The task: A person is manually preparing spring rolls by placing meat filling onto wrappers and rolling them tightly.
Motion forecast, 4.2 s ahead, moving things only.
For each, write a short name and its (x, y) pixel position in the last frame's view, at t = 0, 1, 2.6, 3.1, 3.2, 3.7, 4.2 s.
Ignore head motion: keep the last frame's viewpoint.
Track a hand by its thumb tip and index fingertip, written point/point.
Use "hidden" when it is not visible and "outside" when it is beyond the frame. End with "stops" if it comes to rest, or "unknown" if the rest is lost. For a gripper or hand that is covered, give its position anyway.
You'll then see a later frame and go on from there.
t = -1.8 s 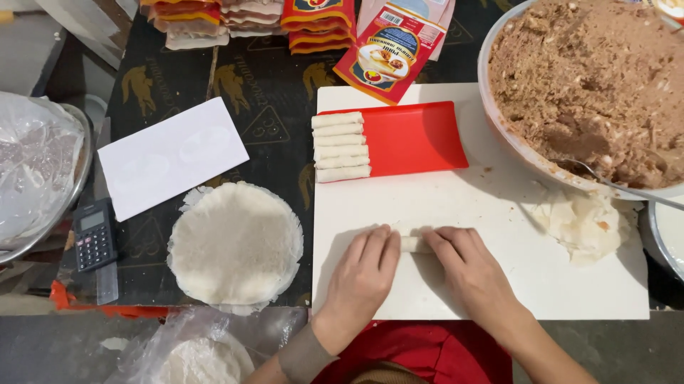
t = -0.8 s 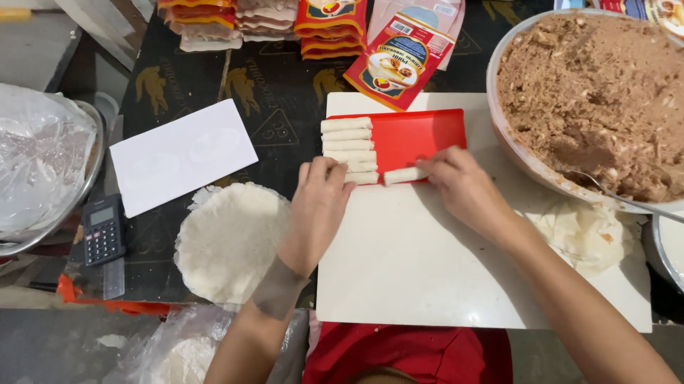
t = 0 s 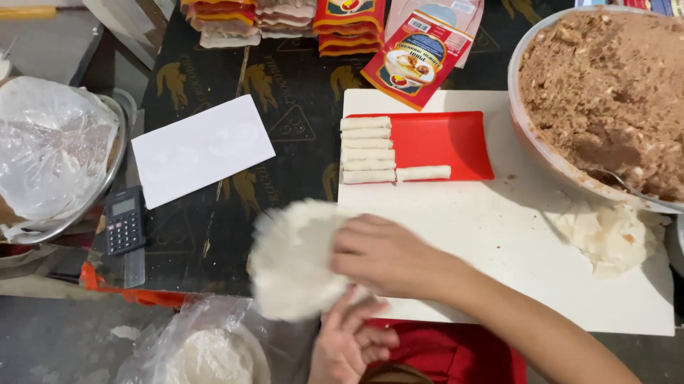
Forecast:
spring roll wrapper: hidden (417, 267) (432, 261) (431, 261) (431, 263) (437, 287) (434, 287)
stack of round wrappers: (305, 259) (396, 272) (286, 229) stops
left hand: (346, 360)/(352, 289) (391, 293)/(386, 267) (413, 289)/(412, 285) (423, 329)/(413, 297) (412, 323)/(418, 287) (420, 303)/(428, 315) (428, 303)/(427, 322)
right hand: (339, 272)/(341, 267) (439, 289)/(444, 288) unknown

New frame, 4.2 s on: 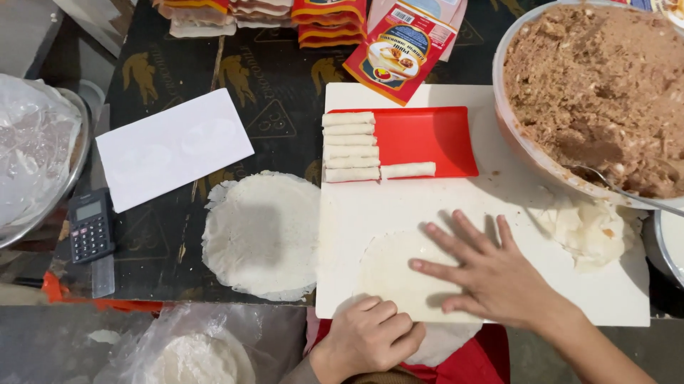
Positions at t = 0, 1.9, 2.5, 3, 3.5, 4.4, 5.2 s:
spring roll wrapper: (419, 293) (428, 285) (423, 291) (427, 288) (438, 268) (421, 275) (429, 273)
metal fork: (627, 195) (644, 191) (490, 311) (455, 320) (631, 189) (626, 197) (626, 197)
left hand: (413, 312)/(413, 331) (427, 306)/(429, 320) (419, 312)/(415, 310) (402, 304)/(409, 300) (430, 272)/(422, 261) (376, 307)/(368, 291) (433, 317)/(434, 302)
right hand: (437, 311)/(409, 259) outside/(659, 189) (565, 348)/(513, 309) (517, 347)/(461, 311) (637, 221)/(615, 199) (419, 314)/(401, 291) (458, 333)/(448, 303)

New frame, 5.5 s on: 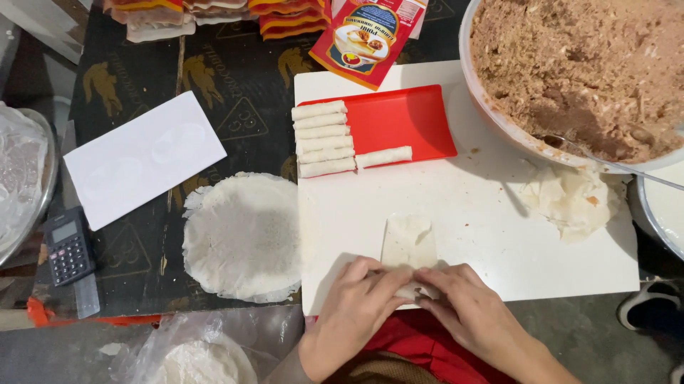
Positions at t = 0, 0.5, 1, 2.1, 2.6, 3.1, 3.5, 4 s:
spring roll wrapper: (410, 259) (412, 254) (412, 240) (400, 129) (382, 145) stops
stack of round wrappers: (244, 237) (244, 237) (244, 237) (244, 237) (244, 237) (388, 254) (384, 252) (380, 264)
left hand: (412, 297)/(411, 273) (403, 283)/(388, 272) (381, 248)/(392, 235) (340, 177)/(328, 152) (425, 346)/(419, 301) (275, 291)/(338, 251) (355, 299)/(348, 251) (369, 297)/(361, 271)
right hand: (425, 302)/(422, 274) (432, 286)/(428, 264) (440, 259)/(430, 233) (425, 136)/(412, 126) (335, 236)/(307, 230) (458, 253)/(429, 243) (390, 301)/(382, 294) (392, 291)/(402, 291)

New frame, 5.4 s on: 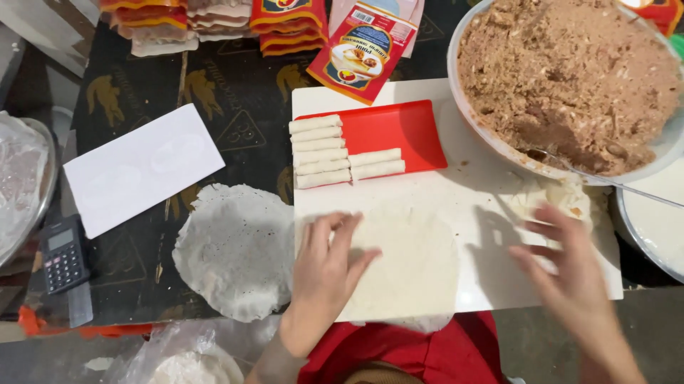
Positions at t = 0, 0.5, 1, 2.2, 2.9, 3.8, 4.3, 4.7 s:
spring roll wrapper: (399, 265) (403, 266) (396, 278) (388, 284) (391, 276) (389, 284) stops
metal fork: (596, 178) (596, 178) (596, 178) (596, 178) (537, 134) (469, 303) (420, 297) (448, 292)
left hand: (379, 251)/(359, 217) (408, 300)/(414, 298) (389, 302)/(403, 311) (399, 308)/(395, 314) (396, 301)/(399, 310) (399, 298)/(392, 294) (372, 295)/(378, 283) (391, 323)/(392, 326)
right hand: (515, 255)/(537, 207) (683, 284)/outside (606, 288)/(637, 233) (512, 209)/(544, 196) (564, 165)/(554, 133) (541, 332)/(495, 296) (465, 310)/(420, 289) (528, 322)/(468, 287)

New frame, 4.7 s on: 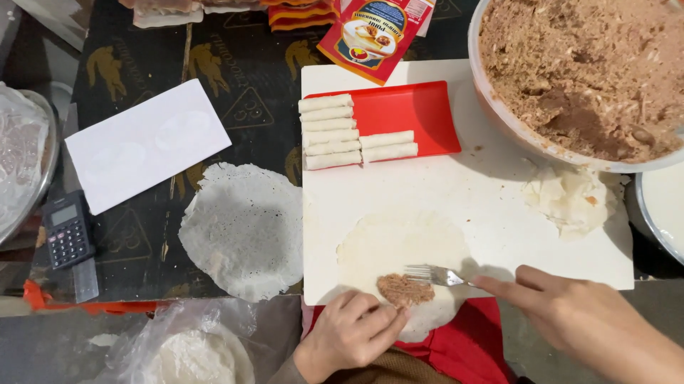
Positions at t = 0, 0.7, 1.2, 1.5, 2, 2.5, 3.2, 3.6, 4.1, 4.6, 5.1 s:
spring roll wrapper: (404, 272) (407, 258) (404, 252) (404, 252) (415, 248) (406, 246) (408, 245) (407, 236) (410, 219) (400, 198) (381, 130)
metal fork: (457, 279) (528, 216) (602, 151) stops
left hand: (403, 309)/(404, 311) (415, 280)/(396, 288) (418, 308)/(404, 259) (401, 288)/(389, 278) (390, 291)/(391, 288) (419, 300)/(412, 284) (403, 281)/(388, 264) (382, 249)/(390, 241) (401, 247)/(394, 201) (398, 214)/(382, 191) (347, 171)/(321, 136)
right hand: (538, 311)/(478, 275) (551, 227)/(542, 205) (410, 300)/(415, 256) (431, 291)/(418, 285) (410, 301)/(397, 292) (436, 301)/(422, 277) (422, 280)/(428, 261) (434, 266)/(422, 246) (410, 257)/(423, 205) (427, 213)/(420, 183) (407, 151)/(385, 121)

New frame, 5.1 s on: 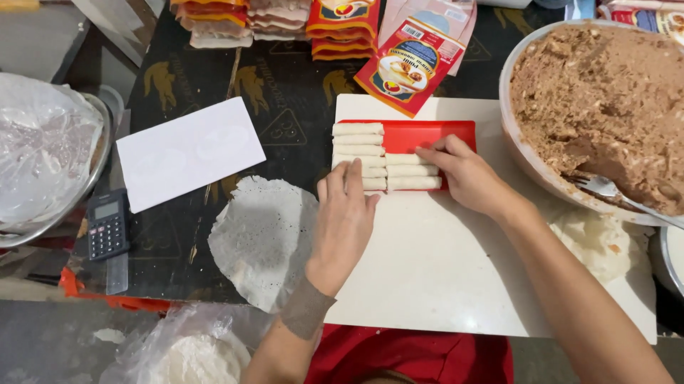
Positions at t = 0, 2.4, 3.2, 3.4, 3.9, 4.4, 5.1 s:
stack of round wrappers: (266, 242) (438, 286) (432, 288) stops
metal fork: (628, 201) (628, 201) (628, 201) (628, 201) (628, 201) (631, 182) (494, 282)
left hand: (377, 196)/(357, 160) (422, 311)/(434, 319) (431, 324)/(426, 333) (435, 321)/(440, 324) (427, 321)/(445, 322) (427, 307)/(438, 311) (428, 312)/(457, 315)

